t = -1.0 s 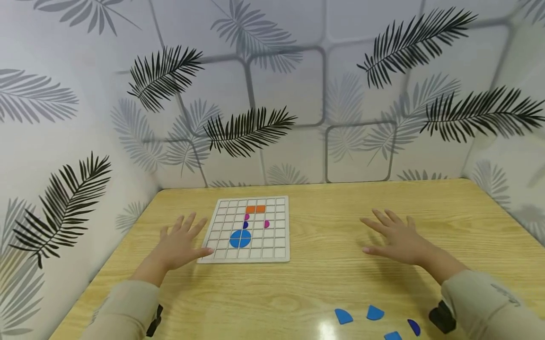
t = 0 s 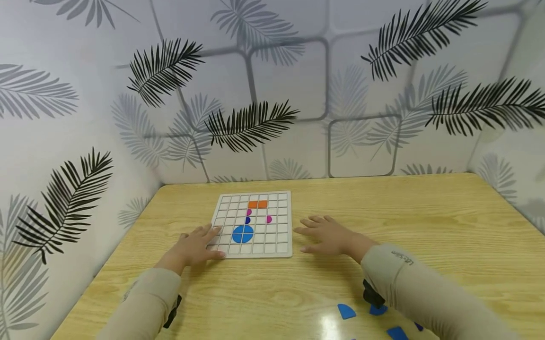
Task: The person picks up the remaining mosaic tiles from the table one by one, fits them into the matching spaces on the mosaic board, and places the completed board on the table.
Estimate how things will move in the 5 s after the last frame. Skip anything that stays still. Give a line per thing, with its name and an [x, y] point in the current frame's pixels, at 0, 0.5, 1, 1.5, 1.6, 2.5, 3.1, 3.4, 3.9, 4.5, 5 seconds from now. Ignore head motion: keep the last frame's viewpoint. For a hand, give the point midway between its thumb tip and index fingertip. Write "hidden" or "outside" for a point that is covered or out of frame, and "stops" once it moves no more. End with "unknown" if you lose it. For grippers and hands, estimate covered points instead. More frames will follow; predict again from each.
white grid mosaic board: [251, 223] [251, 223] [252, 223] [259, 226] [259, 226] [272, 232] [290, 235] [297, 238] [302, 239] stops
right hand: [297, 234] [283, 240] [283, 241] unknown

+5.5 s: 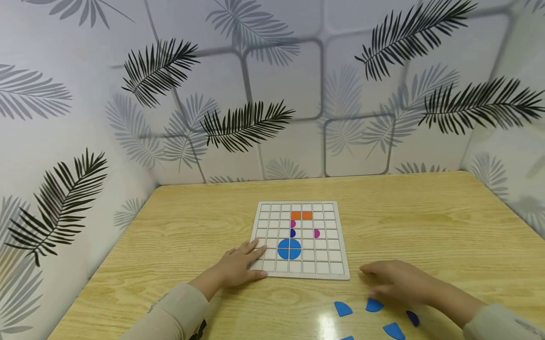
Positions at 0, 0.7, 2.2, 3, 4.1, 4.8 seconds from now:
blue quarter-circle tile: [374, 306] [374, 305] [368, 294] [348, 267] [328, 252] [323, 254]
right hand: [357, 272] [362, 290] [361, 282] [342, 261] [325, 243] [318, 243]

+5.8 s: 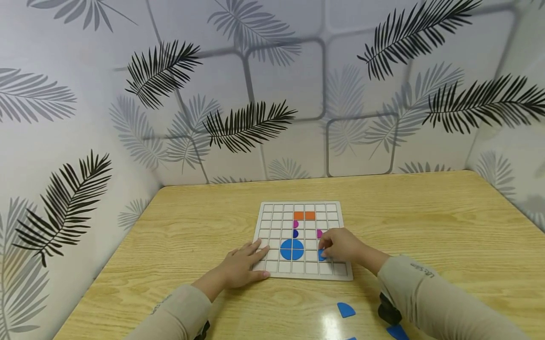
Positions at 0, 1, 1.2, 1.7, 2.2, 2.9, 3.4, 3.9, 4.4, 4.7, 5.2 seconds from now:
right hand: [318, 246] [318, 243] [319, 243] [331, 246] [342, 256] [369, 288] [381, 304] [381, 315] [381, 317] [382, 317] [377, 316]

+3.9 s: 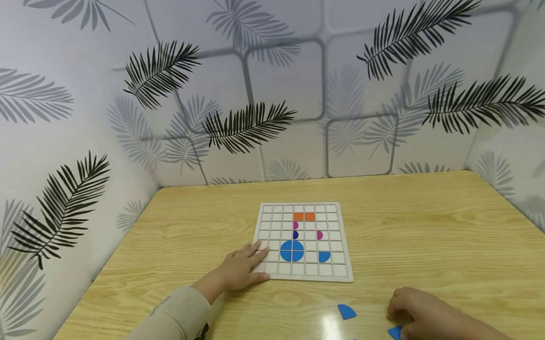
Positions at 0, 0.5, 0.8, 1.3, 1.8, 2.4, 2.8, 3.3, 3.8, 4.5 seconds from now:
blue quarter-circle tile: [396, 333] [395, 331] [396, 331] [394, 329] [385, 319] [357, 294] [343, 279] [326, 265] [318, 255] [313, 253]
right hand: [385, 318] [385, 320] [386, 320] [381, 319] [372, 305] [348, 280] [335, 266] [322, 253] [313, 244] [309, 241]

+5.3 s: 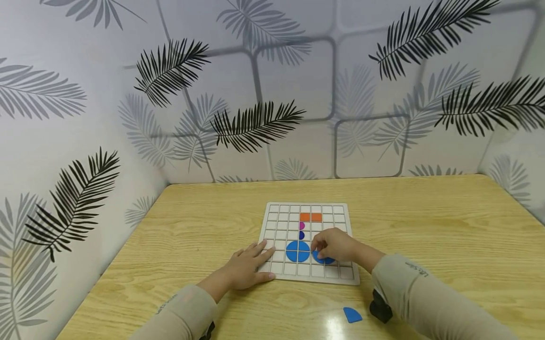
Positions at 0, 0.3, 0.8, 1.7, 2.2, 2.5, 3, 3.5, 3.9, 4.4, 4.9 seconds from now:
right hand: [313, 247] [312, 247] [313, 247] [321, 247] [331, 255] [337, 265] [345, 288] [347, 307] [344, 310] [342, 308] [342, 305]

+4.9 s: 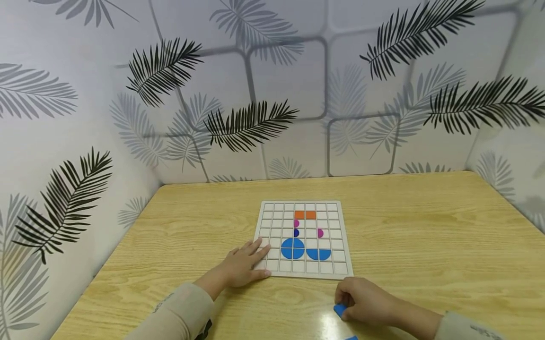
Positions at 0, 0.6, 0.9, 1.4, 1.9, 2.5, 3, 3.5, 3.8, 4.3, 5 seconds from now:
blue quarter-circle tile: [340, 310] [340, 312] [338, 307] [330, 283] [325, 267] [317, 248] [314, 243] stops
right hand: [335, 300] [335, 300] [334, 296] [327, 274] [322, 258] [316, 241] [313, 235] [312, 233] stops

